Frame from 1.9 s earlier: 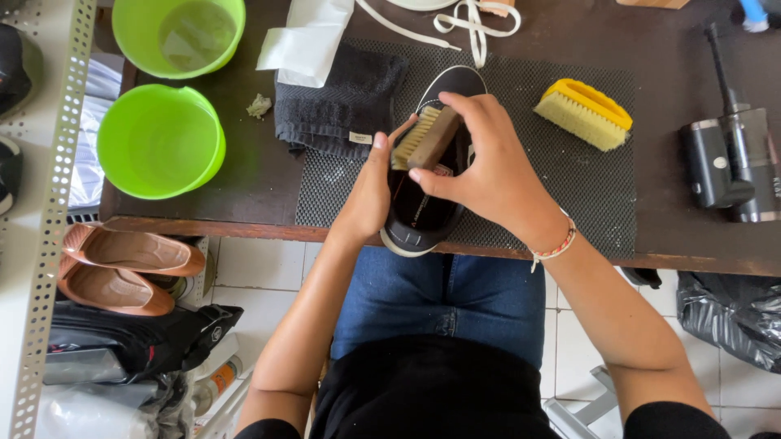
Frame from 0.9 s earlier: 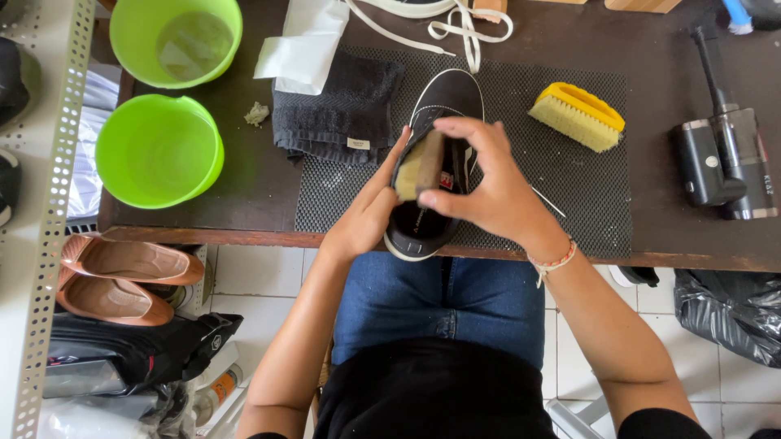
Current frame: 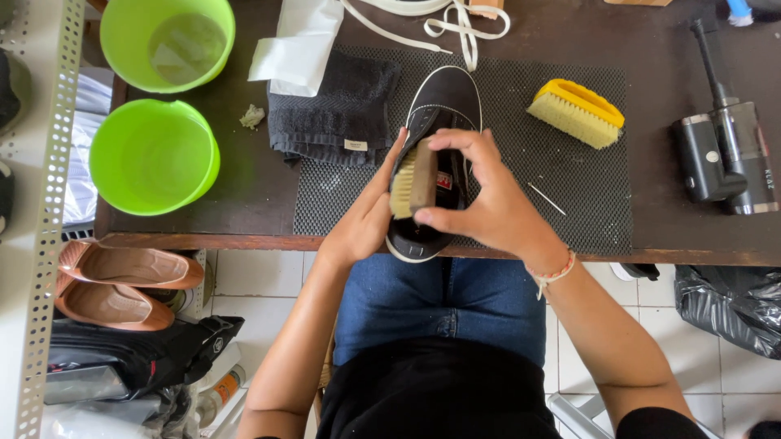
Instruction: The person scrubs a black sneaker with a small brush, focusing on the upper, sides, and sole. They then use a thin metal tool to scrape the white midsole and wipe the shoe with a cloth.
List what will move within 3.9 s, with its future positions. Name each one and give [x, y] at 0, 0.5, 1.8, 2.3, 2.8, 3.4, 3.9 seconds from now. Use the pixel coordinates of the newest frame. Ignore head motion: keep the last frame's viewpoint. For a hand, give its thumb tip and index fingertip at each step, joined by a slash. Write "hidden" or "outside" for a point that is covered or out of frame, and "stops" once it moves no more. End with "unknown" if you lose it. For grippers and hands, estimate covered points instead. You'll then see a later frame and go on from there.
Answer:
black sneaker with white sole: [434, 165] [434, 167] [415, 167] [428, 152] [446, 113] [464, 176] [506, 199]
small wooden brush: [414, 180] [423, 171] [425, 165] [577, 140] [580, 198] [536, 219] [529, 234]
left hand: [395, 190]/[405, 129] [395, 195]/[406, 134] [390, 196]/[395, 137] [486, 217]/[446, 191] [448, 167]/[458, 154] [463, 238]/[480, 217] [474, 266]/[510, 196]
right hand: [418, 212]/[441, 142] [418, 207]/[440, 138] [420, 197]/[424, 127] [611, 150]/[580, 106] [630, 192]/[563, 167] [509, 256]/[578, 189] [497, 256]/[556, 215]

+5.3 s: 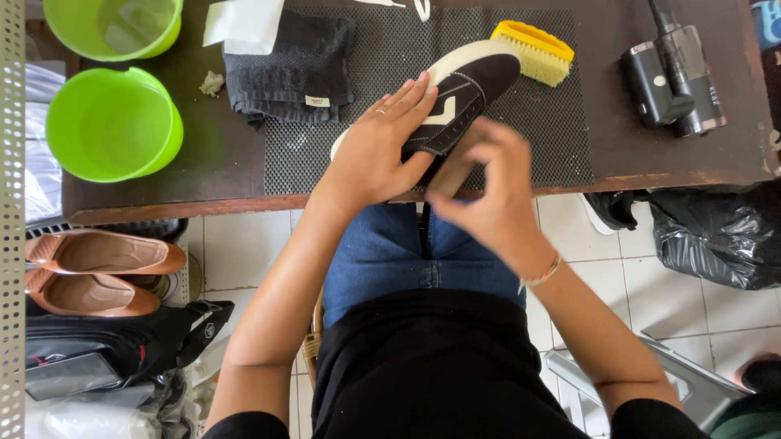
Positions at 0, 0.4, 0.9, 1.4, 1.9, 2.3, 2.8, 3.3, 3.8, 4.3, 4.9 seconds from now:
black sneaker with white sole: [439, 115] [441, 113] [441, 117] [425, 125] [427, 123] [433, 111] [434, 102] [433, 106] [430, 108] [422, 110] [413, 108]
small wooden brush: [458, 162] [450, 171] [467, 173] [506, 122] [484, 96] [495, 88] [452, 158] [448, 179] [494, 109] [471, 82] [472, 76]
left hand: [423, 154]/[437, 90] [420, 149]/[435, 88] [420, 149]/[435, 87] [380, 108]/[395, 122] [388, 109]/[408, 113] [393, 100]/[411, 95] [389, 94]/[407, 89] [390, 96]/[409, 90] [423, 213]/[370, 105] [419, 197]/[377, 111] [391, 179]/[352, 122]
right hand: [436, 188]/[472, 155] [433, 195]/[467, 161] [445, 200]/[480, 161] [498, 149]/[543, 109] [464, 132]/[507, 87] [472, 127]/[514, 86] [437, 193]/[483, 133] [425, 228]/[471, 169] [482, 142]/[532, 95] [449, 124]/[496, 67] [446, 122]/[500, 68]

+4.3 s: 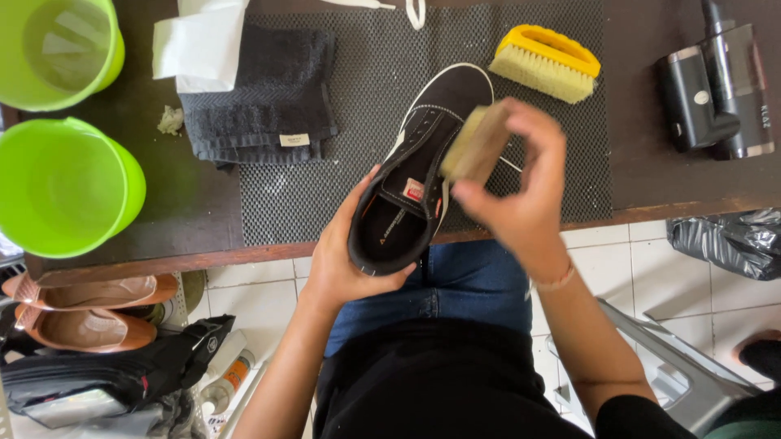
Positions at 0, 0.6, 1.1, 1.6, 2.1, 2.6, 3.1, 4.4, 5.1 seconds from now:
black sneaker with white sole: [417, 168] [407, 157] [404, 157] [396, 151] [385, 155] [392, 175] [404, 170] [388, 180] [412, 197]
small wooden brush: [476, 145] [477, 147] [473, 157] [399, 246] [421, 177] [427, 155] [454, 153] [484, 186] [470, 199]
left hand: [415, 268]/[364, 172] [384, 243]/[338, 173] [379, 241]/[334, 173] [344, 233]/[330, 171] [327, 230]/[325, 171] [368, 245]/[336, 176] [390, 254]/[351, 178] [386, 234]/[337, 173] [416, 328]/[418, 302]
right hand: [449, 195]/[507, 127] [445, 201]/[512, 137] [433, 217]/[501, 151] [387, 291]/[436, 215] [395, 233]/[447, 168] [420, 173]/[454, 105] [434, 199]/[470, 122] [483, 233]/[529, 157] [454, 261]/[496, 161]

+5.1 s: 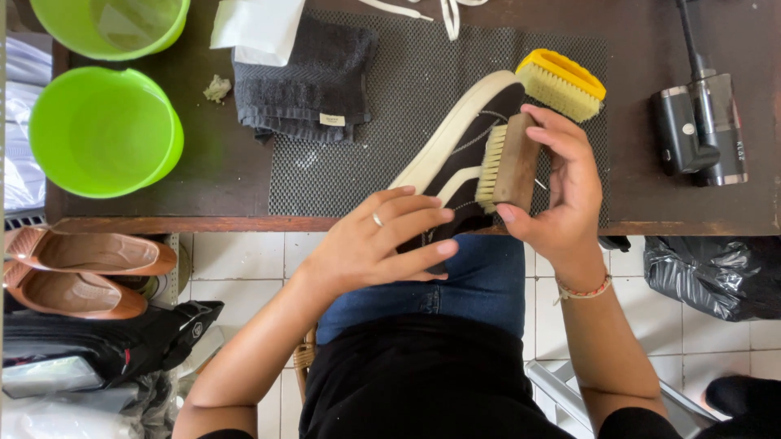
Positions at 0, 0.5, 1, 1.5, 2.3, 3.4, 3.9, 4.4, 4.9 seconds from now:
black sneaker with white sole: [458, 159] [433, 191] [446, 188] [445, 188] [432, 159] [424, 153] [424, 143] [456, 147] [463, 148]
small wooden brush: [508, 165] [454, 202] [415, 255] [396, 274] [517, 127] [528, 136] [464, 212] [533, 207] [498, 228]
left hand: [444, 284]/[457, 249] [385, 223]/[400, 182] [369, 214]/[394, 193] [364, 215]/[391, 194] [355, 190]/[382, 176] [412, 243]/[356, 152] [429, 229]/[374, 160] [471, 229]/[404, 165] [483, 233]/[410, 165]
right hand: [489, 219]/[533, 135] [421, 247]/[468, 181] [390, 276]/[419, 231] [378, 291]/[388, 251] [496, 151]/[534, 102] [540, 141]/[547, 118] [449, 235]/[497, 181] [475, 240]/[558, 218] [456, 254]/[542, 231]

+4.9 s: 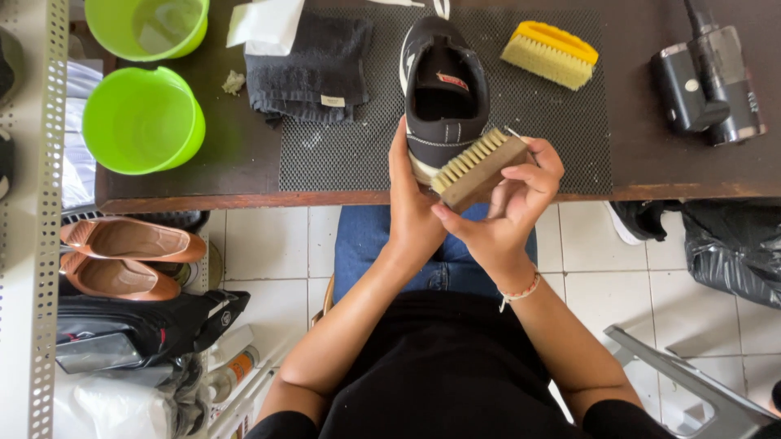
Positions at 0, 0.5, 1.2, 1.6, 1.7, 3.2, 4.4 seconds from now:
black sneaker with white sole: [444, 100] [442, 100] [442, 101] [441, 102] [441, 100] [387, 79] [421, 100]
small wooden brush: [478, 168] [499, 157] [491, 164] [504, 152] [529, 135] [607, 111] [638, 148]
thin swab-like tool: [514, 133] [514, 133] [514, 133] [514, 133] [514, 133] [514, 133] [524, 115]
left hand: [471, 183]/[396, 120] [461, 178]/[403, 123] [457, 181]/[399, 127] [458, 181]/[399, 127] [463, 182]/[401, 127] [311, 122]/[330, 109] [327, 85]/[301, 111]
right hand: [440, 196]/[522, 169] [459, 185]/[526, 159] [459, 191]/[518, 151] [465, 178]/[527, 141] [478, 166]/[545, 132] [584, 116]/[627, 80] [535, 129]/[540, 129]

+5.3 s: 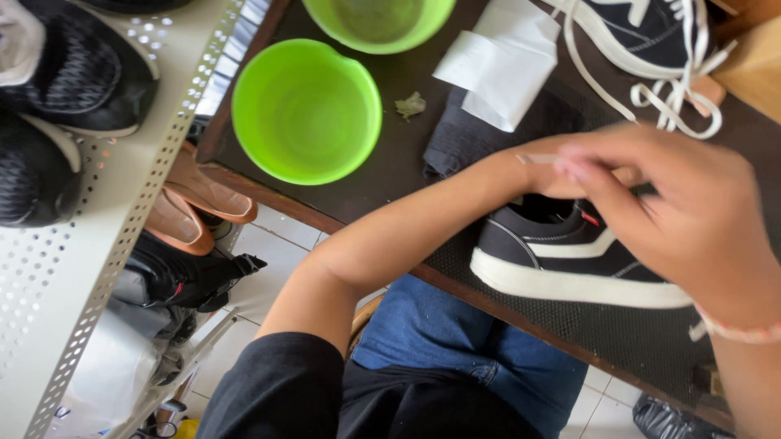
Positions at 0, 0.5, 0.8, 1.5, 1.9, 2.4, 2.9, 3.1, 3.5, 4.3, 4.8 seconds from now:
black sneaker with white sole: [574, 254] [579, 260] [577, 259] [569, 264] [583, 271] [581, 252] [577, 255] stops
thin swab-like tool: [543, 159] [410, 5] outside [709, 358] [706, 333] [672, 323] [633, 307] [633, 303] [636, 300] [648, 313] [645, 316]
left hand: [644, 174]/[610, 200] [624, 186]/[644, 171] [608, 193]/[599, 193] [620, 228]/[584, 218] [633, 226]/[596, 219] [620, 211]/[587, 205] [610, 212]/[580, 205] stops
right hand: [576, 161]/[572, 153] outside/[428, 3] outside/[492, 16] [710, 366]/[699, 358] [699, 334]/[682, 329] [668, 329]/[669, 326] [629, 313]/[632, 309] [625, 310]/[631, 305] [626, 307]/[631, 304] [628, 307]/[632, 305] [621, 308]/[625, 304]

